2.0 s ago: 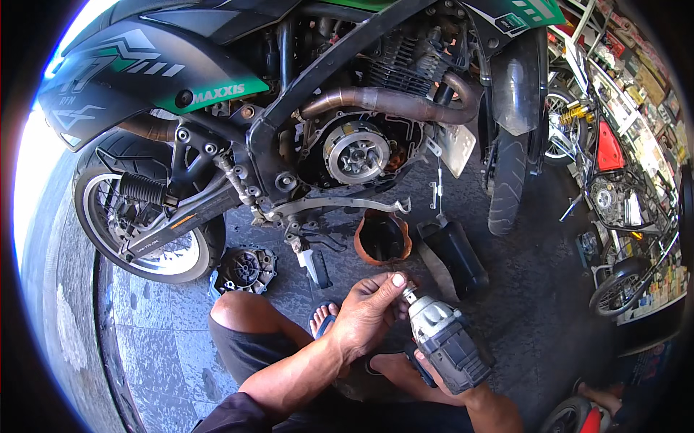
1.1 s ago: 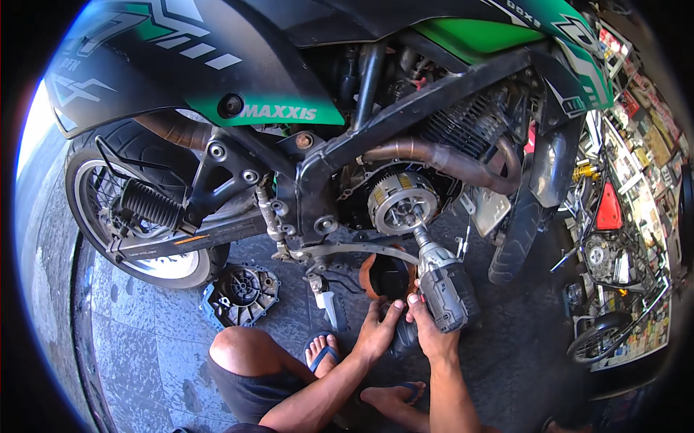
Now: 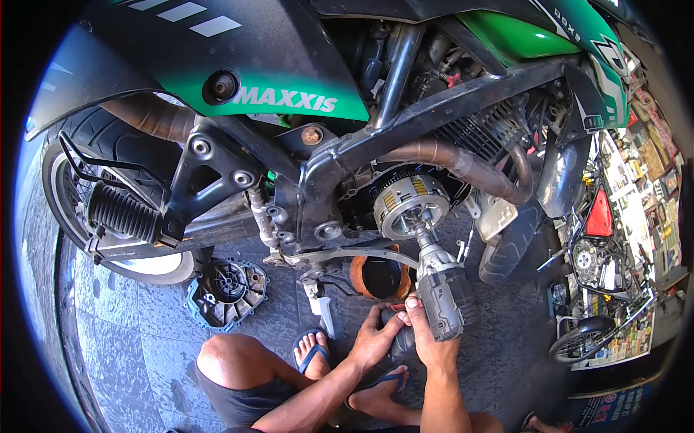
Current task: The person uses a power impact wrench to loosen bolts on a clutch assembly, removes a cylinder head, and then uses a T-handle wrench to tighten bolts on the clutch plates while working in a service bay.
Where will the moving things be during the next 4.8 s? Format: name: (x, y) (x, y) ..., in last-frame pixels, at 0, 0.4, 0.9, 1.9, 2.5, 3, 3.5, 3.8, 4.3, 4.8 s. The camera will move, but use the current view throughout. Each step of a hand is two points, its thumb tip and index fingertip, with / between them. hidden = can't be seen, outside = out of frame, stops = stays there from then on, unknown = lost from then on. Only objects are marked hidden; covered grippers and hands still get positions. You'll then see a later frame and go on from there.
cordless impact wrench: (440, 292) (442, 292) (441, 290) (434, 285) (435, 289) (438, 295) (441, 290) (436, 293) (436, 293) (430, 280)
left hand: (404, 313)/(392, 306) (407, 319)/(388, 305) (395, 317)/(379, 308) (389, 322)/(367, 303) (404, 316)/(386, 302) (410, 318)/(396, 304) (407, 313)/(391, 299) (406, 311)/(391, 297) (405, 311)/(393, 297) (399, 302)/(382, 289)
right hand: (410, 305)/(421, 289) (412, 305)/(423, 285) (408, 302)/(420, 284) (404, 300)/(416, 277) (406, 297)/(418, 284) (410, 300)/(420, 288) (407, 292)/(418, 277) (405, 294)/(417, 280) (404, 293)/(417, 280) (403, 286)/(412, 267)

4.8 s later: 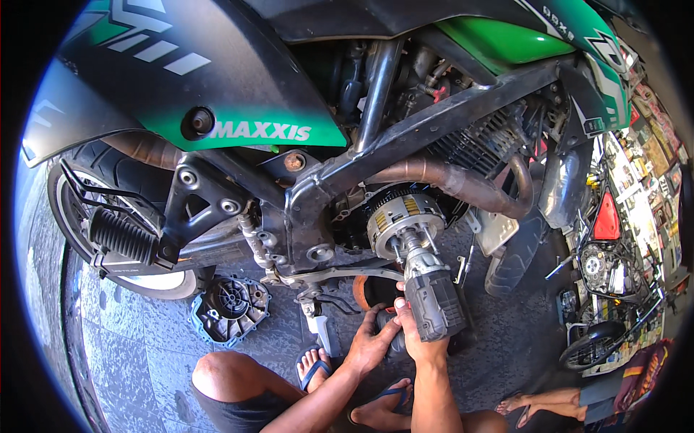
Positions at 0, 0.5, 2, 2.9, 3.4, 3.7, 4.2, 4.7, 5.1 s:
cordless impact wrench: (432, 297) (437, 357) (478, 387) (478, 387) (478, 387) (478, 387) (471, 381) (490, 371) outside
short steel socket: (411, 241) hidden hidden (411, 368) (411, 368) (411, 368) hidden hidden hidden
left hand: (399, 320)/(383, 306) (393, 339)/(383, 332) (390, 348)/(391, 360) (379, 354)/(375, 357) (439, 381)/(434, 385) (482, 411)/(485, 417) unknown
right hand: (401, 304)/(410, 285) (411, 356)/(425, 335) (388, 359)/(390, 355) (442, 386)/(444, 388) outside outside/(499, 432) (464, 372)/(472, 378) (473, 376)/(468, 379) outside

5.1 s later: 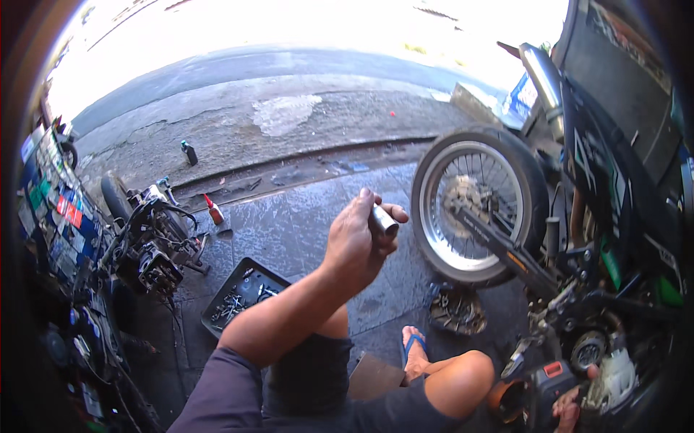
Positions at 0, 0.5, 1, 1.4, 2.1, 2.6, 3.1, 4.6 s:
cordless impact wrench: (591, 384) (427, 246) (317, 220) (249, 248) (221, 256) (217, 261) (220, 267) (209, 257)
long chrome socket: (383, 220) (306, 183) (247, 206) (191, 255) (178, 271) (171, 253) stops
left hand: (360, 190)/(378, 199) (290, 171)/(306, 168) (244, 207)/(255, 205) (191, 261)/(195, 255) (215, 280)/(223, 281) (232, 277)/(244, 286) (235, 280)/(248, 293) unknown
right hand: (544, 376)/(536, 378) (394, 244)/(394, 242) (294, 234)/(292, 229) (250, 269)/(245, 269) (223, 271)/(221, 273) (217, 266)/(212, 270) (224, 275)/(217, 277) (227, 278)/(220, 280)

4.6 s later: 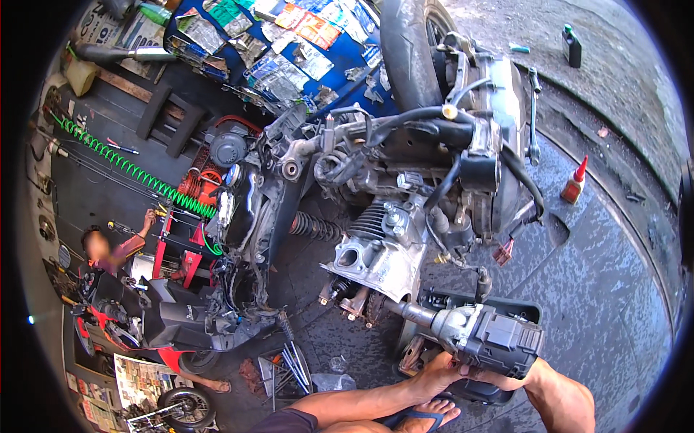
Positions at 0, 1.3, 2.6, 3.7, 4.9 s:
cordless impact wrench: (488, 338) (620, 339) (613, 344) stops
long chrome socket: (412, 312) (644, 285) stops
silver cylinder head cover: (415, 356) (415, 356) (427, 362) (350, 318) (365, 296)
right hand: (465, 378)/(458, 364) (607, 335)/(610, 329) (447, 366)/(450, 365) (438, 398)/(446, 380) (446, 385)/(456, 374)

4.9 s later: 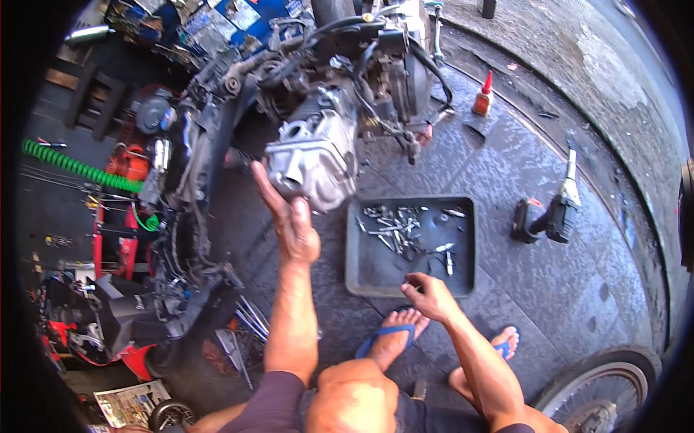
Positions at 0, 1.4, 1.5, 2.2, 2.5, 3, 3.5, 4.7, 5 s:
round-headed cover bolt: hidden (337, 223) (299, 204) (296, 186) (293, 185) (293, 187) (290, 187) stops
left hand: (305, 199)/(254, 167) (314, 204)/(283, 158) (314, 200)/(273, 160) (315, 194)/(296, 189) (314, 190)/(295, 187) (317, 192)/(291, 177) (309, 188)/(291, 171) (300, 189)/(277, 181) (302, 189)/(286, 177)
right hand: (406, 287)/(410, 278) (348, 234)/(352, 221) (311, 215)/(321, 198) (309, 191)/(321, 181) (320, 194)/(331, 181) (538, 353)/(545, 341) (559, 351)/(561, 338) (543, 353)/(547, 339) (529, 355)/(534, 340)

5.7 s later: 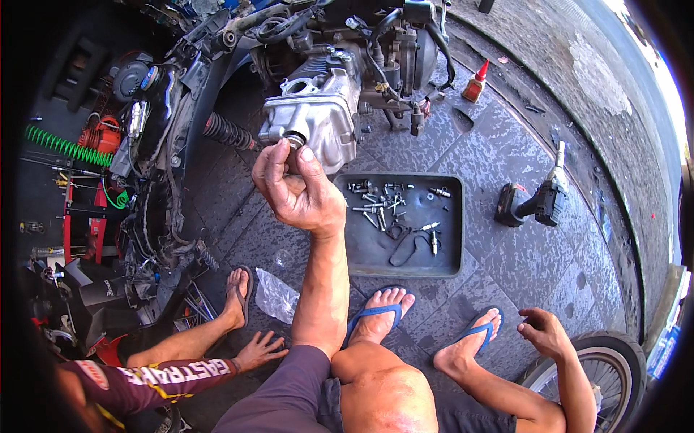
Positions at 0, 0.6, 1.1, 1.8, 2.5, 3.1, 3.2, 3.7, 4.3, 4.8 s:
flat brown metal bracket: hidden (280, 166) (289, 167) (288, 157) (295, 159) (304, 156) (302, 155) (293, 153) (302, 161) hidden
round-headed cover bolt: hidden hidden hidden hidden (322, 201) (317, 185) (315, 189) (311, 187) (316, 190) hidden
left hand: (304, 149)/(286, 141) (295, 159)/(272, 146) (309, 181)/(274, 154) (275, 185)/(269, 162) (276, 187)/(271, 160) (284, 172)/(281, 154) (280, 169)/(275, 153) (276, 149)/(279, 139) (273, 150)/(279, 147) (354, 127)/(369, 120)
right hand: (522, 327)/(524, 315) (433, 242)/(426, 227) (368, 190)/(376, 197) (366, 195)/(368, 188) (335, 213)/(340, 205) (331, 188)/(334, 193) (323, 188)/(323, 193) (310, 170)/(310, 174) (387, 212)/(388, 204) (626, 277)/(621, 268)

